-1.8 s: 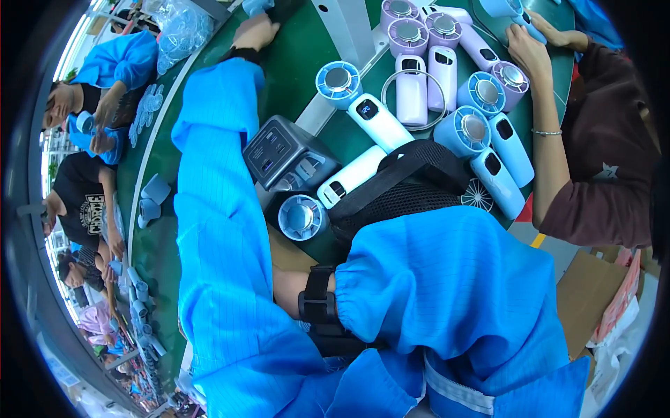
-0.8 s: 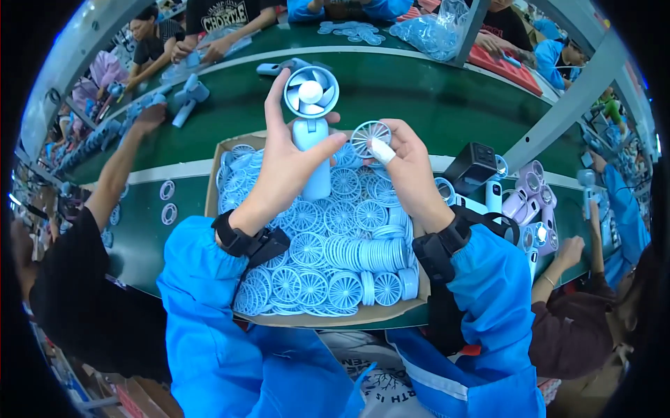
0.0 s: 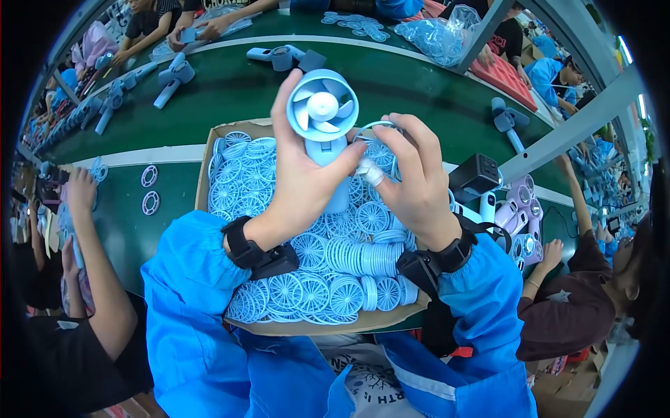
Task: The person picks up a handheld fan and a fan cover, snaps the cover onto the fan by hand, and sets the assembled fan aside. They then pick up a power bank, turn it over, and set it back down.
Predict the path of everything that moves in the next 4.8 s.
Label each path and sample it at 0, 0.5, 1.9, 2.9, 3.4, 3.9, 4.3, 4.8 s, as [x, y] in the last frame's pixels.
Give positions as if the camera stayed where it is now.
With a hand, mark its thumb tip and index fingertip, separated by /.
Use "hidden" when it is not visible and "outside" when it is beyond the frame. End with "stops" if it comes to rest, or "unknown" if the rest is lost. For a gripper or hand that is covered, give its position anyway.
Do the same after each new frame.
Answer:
light blue handheld fan: [326, 138] [354, 165] [357, 180] [343, 175] [373, 101] stops
round blue spoked fan cover: [377, 146] [374, 139] [349, 147] [340, 153] [332, 90] stops
light blue handheld fan: hidden hidden [522, 135] [522, 135] [522, 135] [522, 135] [486, 128] [489, 96]
left hand: [360, 145]/[298, 75] [370, 174]/[354, 107] [336, 144]/[326, 107] [322, 163]/[312, 117] [296, 105]/[288, 85] [427, 115]/[433, 114] [482, 130]/[489, 125] [467, 99]/[472, 77]
right hand: [370, 162]/[381, 131] [370, 165]/[376, 129] [354, 148]/[348, 119] [361, 146]/[347, 132] [327, 213]/[328, 188] [334, 208]/[331, 190] [324, 192]/[328, 168] [326, 187]/[322, 160]

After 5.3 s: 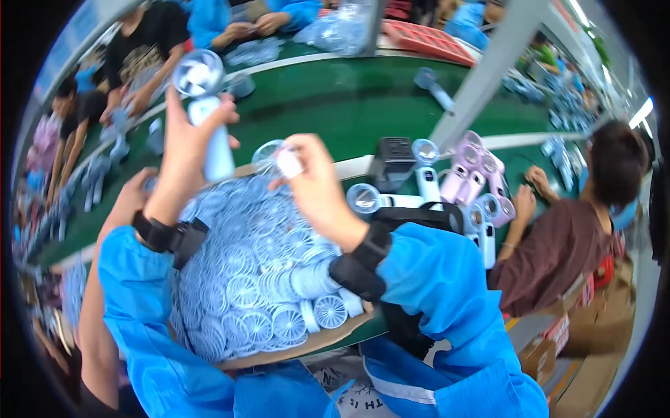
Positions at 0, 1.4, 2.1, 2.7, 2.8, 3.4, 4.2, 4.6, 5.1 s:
light blue handheld fan: [207, 111] [230, 189] [254, 198] [254, 204] [255, 204] [242, 216] [242, 138] hidden hidden
round blue spoked fan cover: [272, 159] [264, 175] [264, 168] [255, 168] [257, 170] [241, 195] [219, 145] hidden hidden
left hand: [231, 103]/[196, 77] [249, 188]/[214, 135] [267, 206]/[236, 148] [267, 207]/[241, 153] [264, 206]/[241, 153] [233, 200]/[231, 158] [216, 169]/[222, 149] [328, 144]/[343, 123] [403, 135]/[395, 135]
right hand: [276, 162]/[277, 148] [264, 196]/[257, 157] [263, 192]/[253, 159] [265, 192]/[251, 161] [264, 193]/[248, 161] [249, 189]/[240, 163] [264, 255]/[244, 240] [253, 249]/[245, 240] [244, 243]/[242, 240]

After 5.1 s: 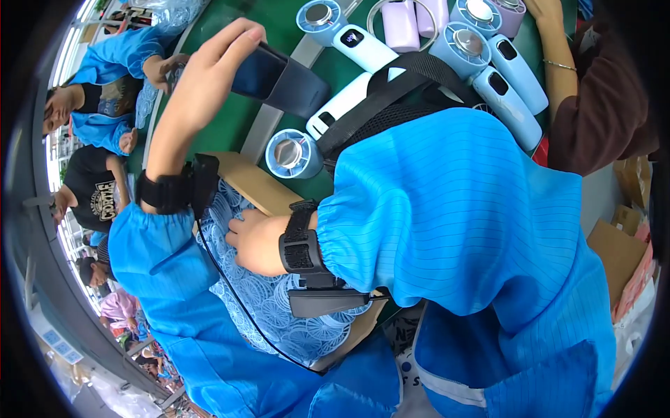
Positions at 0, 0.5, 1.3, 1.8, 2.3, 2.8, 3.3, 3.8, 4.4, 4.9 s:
left hand: [255, 41]/[259, 44] [236, 34]/[259, 48] [229, 31]/[260, 44] [239, 44]/[245, 36] [276, 83]/[236, 28] [274, 72]/[228, 34] [275, 71]/[227, 38] [271, 64]/[228, 37] [235, 40]/[234, 36] [230, 42]/[232, 37]

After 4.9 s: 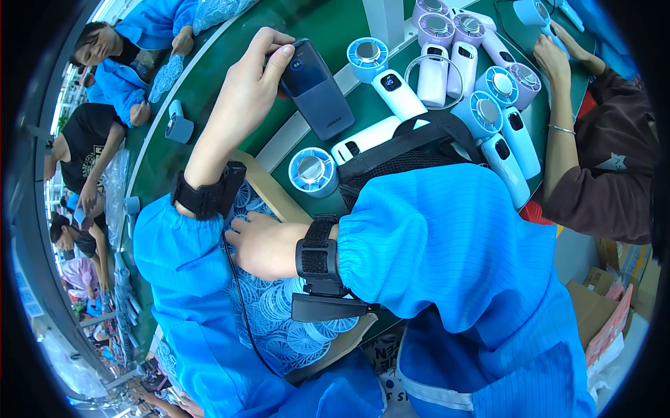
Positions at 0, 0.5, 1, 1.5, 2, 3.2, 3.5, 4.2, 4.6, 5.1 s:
dark gray power bank: [317, 90] [316, 89] [323, 97] [308, 99] [210, 37] [297, 78] [314, 83] [305, 99] [323, 107] [309, 103]
left hand: [291, 49]/[291, 45] [290, 49]/[290, 45] [332, 112]/[314, 64] [320, 126]/[304, 72] [165, 20]/[195, 13] [266, 32]/[280, 31] [324, 55]/[300, 34] [315, 40]/[347, 45] [331, 59]/[340, 61] [303, 50]/[309, 55]
right hand: [251, 263]/[246, 257] [248, 261]/[245, 255] [256, 263]/[247, 256] [260, 262]/[248, 257] [269, 261]/[254, 255] [292, 259]/[292, 251] [292, 259]/[294, 251] [292, 254]/[298, 245] [287, 264]/[300, 255] [287, 259]/[293, 247]

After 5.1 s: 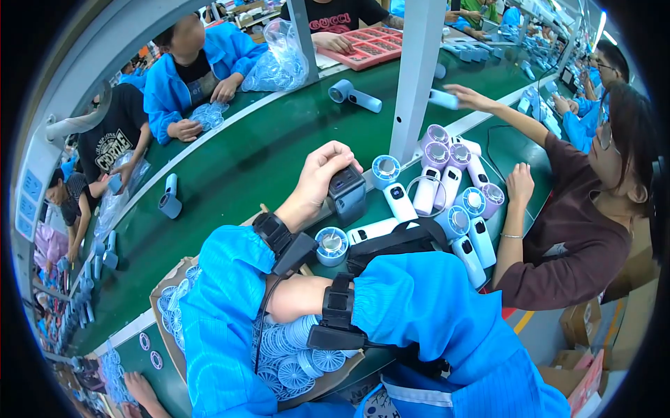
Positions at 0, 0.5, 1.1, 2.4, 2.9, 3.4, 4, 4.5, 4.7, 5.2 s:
light blue handheld fan: [355, 96] [355, 96] [345, 101] [189, 280] [185, 296] [222, 286] [236, 287] [243, 285] [244, 286] [231, 289]
round blue spoked fan cover: hidden hidden hidden [256, 226] [253, 243] [257, 222] [249, 241] [251, 245] [252, 243] [244, 261]
left hand: [350, 154]/[352, 159] [347, 132]/[353, 141] [362, 112]/[360, 101] [211, 272]/[150, 233] [215, 281]/[142, 254] [225, 272]/[184, 241] [245, 278]/[198, 232] [249, 277]/[210, 235] [250, 278]/[218, 237] [219, 283]/[210, 241]
right hand: [276, 314]/[281, 307] [272, 307]/[252, 296] [274, 317]/[261, 309] [239, 243]/[232, 234] [233, 270]/[219, 252] [240, 270]/[215, 243] [246, 280]/[219, 262] [251, 280]/[221, 268] [248, 271]/[222, 262] [229, 281]/[216, 245]

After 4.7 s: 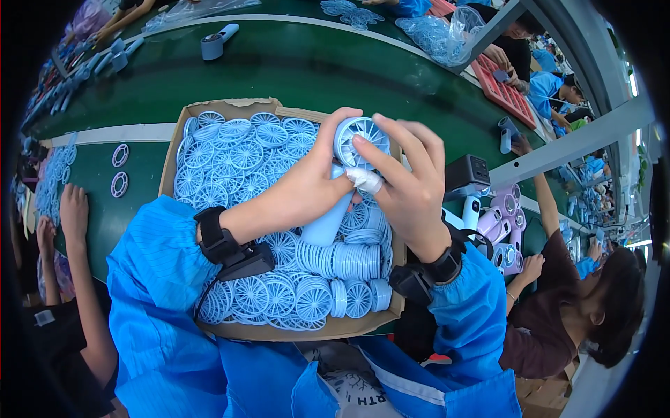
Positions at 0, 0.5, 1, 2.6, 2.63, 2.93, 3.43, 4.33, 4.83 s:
light blue handheld fan: [342, 176] [336, 171] [302, 156] [322, 63] stops
round blue spoked fan cover: [363, 144] [331, 154] [274, 128] [305, 53] stops
light blue handheld fan: hidden hidden hidden [480, 113] [483, 111] [472, 74] [315, 108] [327, 117] [343, 127]
round blue spoked fan cover: hidden hidden hidden hidden hidden hidden [373, 172] [376, 135] [388, 140]
left hand: [357, 174]/[357, 112] [351, 154]/[359, 110] [341, 141]/[343, 103] [479, 117]/[471, 111] [481, 114]/[472, 109] [460, 99]/[453, 82] [350, 107]/[303, 38] [364, 123]/[327, 42] [378, 143]/[351, 45]
right hand: [364, 167]/[362, 138] [365, 162]/[369, 119] [356, 149]/[356, 118] [340, 174]/[333, 167] [337, 179]/[330, 174] [328, 195]/[317, 189] [360, 174]/[352, 154] [367, 150]/[362, 132] [404, 140]/[385, 120]

